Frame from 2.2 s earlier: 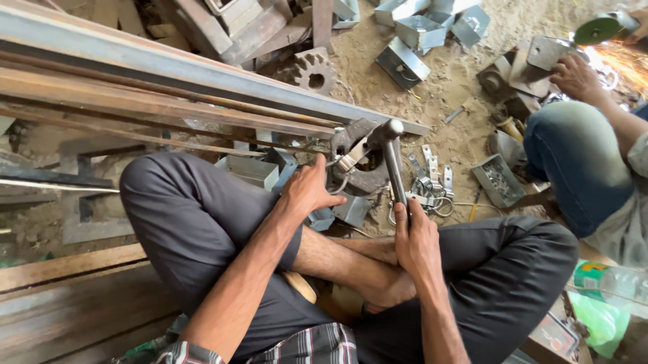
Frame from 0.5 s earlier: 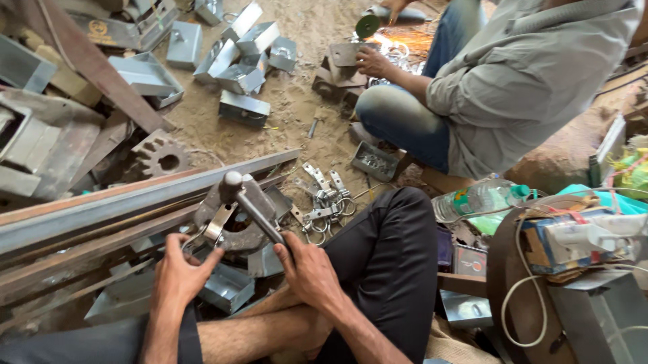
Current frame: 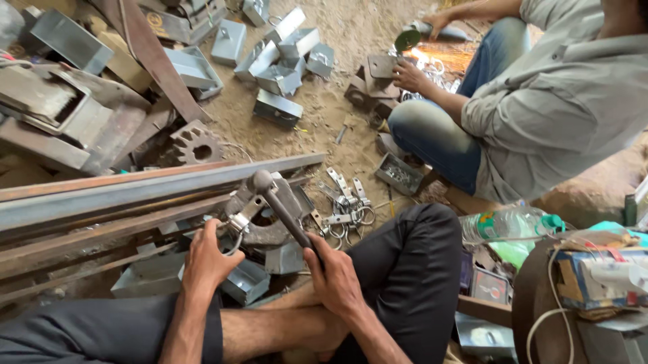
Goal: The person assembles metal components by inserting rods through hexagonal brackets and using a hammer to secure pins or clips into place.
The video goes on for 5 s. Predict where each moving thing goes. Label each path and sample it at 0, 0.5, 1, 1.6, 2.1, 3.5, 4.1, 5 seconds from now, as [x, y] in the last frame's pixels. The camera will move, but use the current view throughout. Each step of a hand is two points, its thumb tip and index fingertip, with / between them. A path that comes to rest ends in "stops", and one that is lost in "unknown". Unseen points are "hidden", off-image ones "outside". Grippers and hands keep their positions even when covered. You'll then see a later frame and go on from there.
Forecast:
steel-handled hammer: [287, 217] [273, 247] [310, 231] [341, 227] [328, 238] [287, 209] [288, 203] [294, 210]
metal latch strap with ring: [243, 218] [253, 209] [249, 218] [250, 215] [250, 212] [248, 215] [247, 219] [256, 221]
left hand: [240, 253]/[219, 222] [243, 250]/[222, 223] [248, 249]/[224, 227] [254, 244]/[226, 221] [255, 241]/[224, 216] [246, 250]/[226, 224] [245, 256]/[224, 232] [256, 255]/[231, 224]
right hand: [307, 251]/[308, 235] [281, 273]/[289, 279] [311, 252]/[309, 264] [343, 230]/[323, 235] [336, 233]/[315, 246] [280, 221]/[289, 224] [281, 209]/[286, 220] [293, 214]/[294, 228]

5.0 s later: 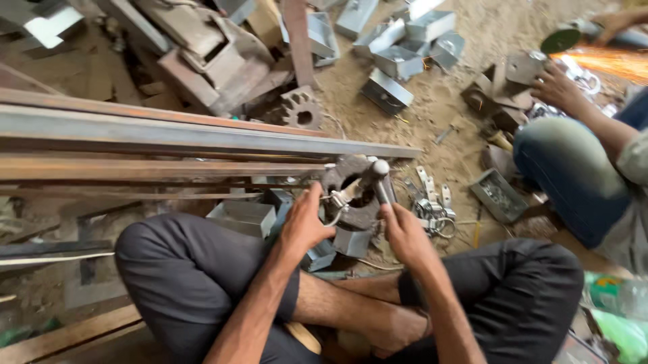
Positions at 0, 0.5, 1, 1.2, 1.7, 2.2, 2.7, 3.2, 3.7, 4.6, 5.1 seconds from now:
metal latch strap with ring: [342, 198] [338, 200] [340, 194] [342, 190] [330, 193] [331, 200] [331, 202] [334, 193] [327, 192] [327, 188] [332, 167]
left hand: [333, 230]/[319, 193] [332, 229]/[319, 197] [327, 222]/[319, 196] [317, 206]/[321, 193] [324, 233]/[309, 199] [321, 236]/[312, 201] [321, 236]/[311, 199] [323, 224]/[312, 195] [323, 221]/[300, 189] [315, 193]/[306, 191] [327, 176]/[326, 180]
right hand: [386, 203]/[380, 218] [377, 210]/[373, 224] [385, 210]/[383, 233] [390, 211]/[387, 233] [395, 199]/[390, 218] [380, 207]/[378, 224] [373, 205]/[371, 225] [389, 205]/[378, 215] [399, 197]/[385, 215] [401, 199]/[389, 211] [374, 210]/[393, 195]

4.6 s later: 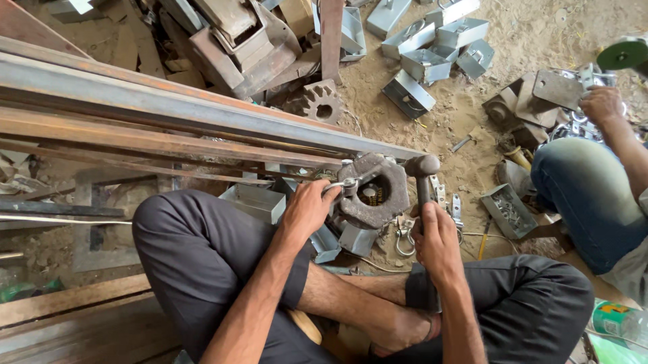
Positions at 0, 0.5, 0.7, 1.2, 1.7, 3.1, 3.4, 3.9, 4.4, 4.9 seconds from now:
steel-handled hammer: [425, 204] [406, 205] [402, 206] [409, 221] [418, 228] [418, 228] [415, 226] [401, 209] [424, 194] [384, 207]
metal latch strap with ring: [350, 184] [362, 163] [364, 169] [361, 181] [373, 199] [368, 181] [355, 174] [334, 167] [334, 173] [333, 179]
left hand: [339, 188]/[329, 185] [356, 172]/[354, 176] [355, 173]/[358, 163] [333, 165]/[326, 194] [354, 179]/[346, 202] [364, 181]/[365, 164] [352, 173]/[350, 157] [325, 164]/[324, 155] [328, 170]/[326, 159] [328, 178]/[327, 165]
right hand: [427, 206]/[412, 216] [396, 213]/[417, 201] [391, 212]/[409, 205] [421, 203]/[430, 188] [426, 203]/[425, 192] [414, 212]/[409, 211] [415, 216]/[420, 207] [403, 212]/[399, 206] [414, 209]/[432, 177] [387, 220]/[394, 186]

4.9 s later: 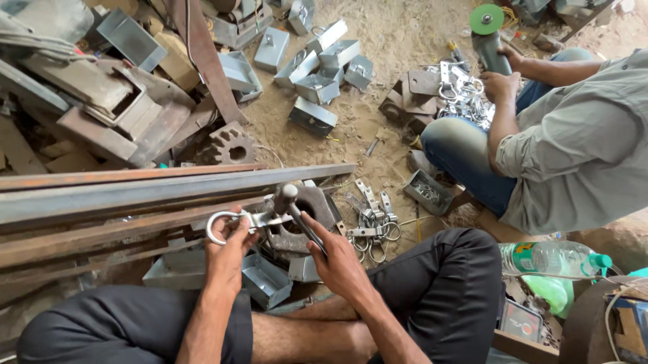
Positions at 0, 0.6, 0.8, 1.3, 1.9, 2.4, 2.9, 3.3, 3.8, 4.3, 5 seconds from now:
steel-handled hammer: [309, 231] [328, 238] [322, 242] [322, 242] [322, 242] [322, 242] [322, 242] [322, 242] [327, 224] [329, 209] [340, 210]
metal latch strap with ring: [251, 221] [237, 223] [243, 217] [269, 237] [252, 230] [269, 225] [265, 226] [261, 223] [290, 236] [278, 240] [284, 224]
left hand: [245, 223]/[241, 210] [204, 223]/[218, 217] [213, 214]/[227, 209] [257, 225]/[260, 216] [231, 209]/[247, 212] [266, 222]/[266, 206] [261, 223]/[263, 209] [246, 221]/[249, 207] [291, 250]/[306, 238] [280, 235]/[277, 233] [264, 241]/[273, 229]
right hand: [310, 245]/[306, 211] [332, 227]/[341, 209] [356, 246]/[352, 217] [315, 242]/[310, 238] [303, 247]/[299, 238] [312, 236]/[310, 228] [315, 233]/[314, 223] [324, 221]/[321, 215] [326, 229]/[321, 224] [323, 227]/[326, 204] [331, 228]/[336, 200]

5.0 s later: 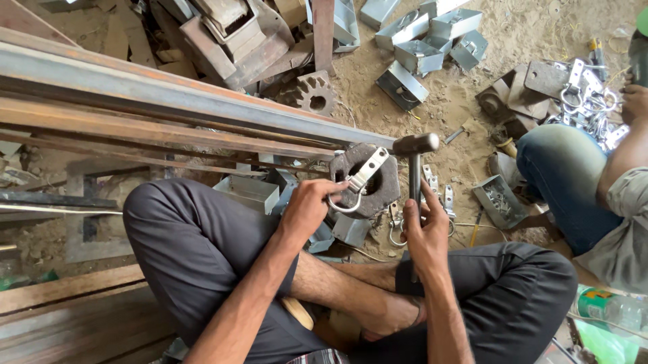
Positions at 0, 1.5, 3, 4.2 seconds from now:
steel-handled hammer: [415, 187] [400, 187] [372, 187] [393, 209]
metal latch strap with ring: [358, 181] [344, 186] [321, 175] [341, 185]
left hand: [335, 190]/[347, 183] [320, 175]/[323, 166] [303, 191]/[306, 182] [305, 186]/[313, 178]
right hand: [406, 200]/[419, 174] [398, 205]/[408, 175] [372, 211]/[382, 176] [401, 195]/[391, 190]

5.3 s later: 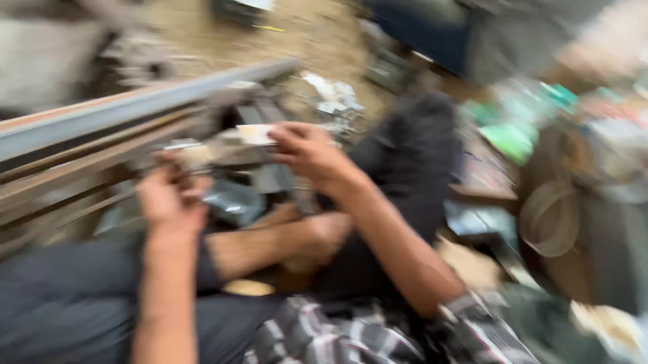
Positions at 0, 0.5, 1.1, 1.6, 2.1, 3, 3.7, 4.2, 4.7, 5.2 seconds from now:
steel-handled hammer: [281, 152] [281, 152] [281, 152] [281, 152] [281, 152] [281, 152] [233, 128] [209, 133] [207, 126] [209, 125]
metal latch strap with ring: [208, 152] [235, 162] [148, 135] [160, 142] [164, 139] [229, 141] [203, 146] stops
small metal strip piece: hidden [295, 170] [437, 254] [456, 295] [441, 291] hidden hidden hidden hidden hidden
left hand: [171, 162]/[173, 153] [204, 171]/[202, 173] [125, 173]/[135, 183] [145, 170]/[146, 188] [134, 176]/[144, 186] [213, 170]/[207, 152] [202, 165]/[191, 171] [204, 163]/[193, 170] [205, 163]/[192, 170] [209, 166]/[193, 172]
right hand: [277, 132]/[268, 135] [304, 182]/[308, 167] [446, 268]/[449, 255] [459, 300]/[460, 293] [446, 296]/[446, 289] [400, 205]/[404, 184] [264, 154]/[253, 112] [249, 153]/[227, 120] stops

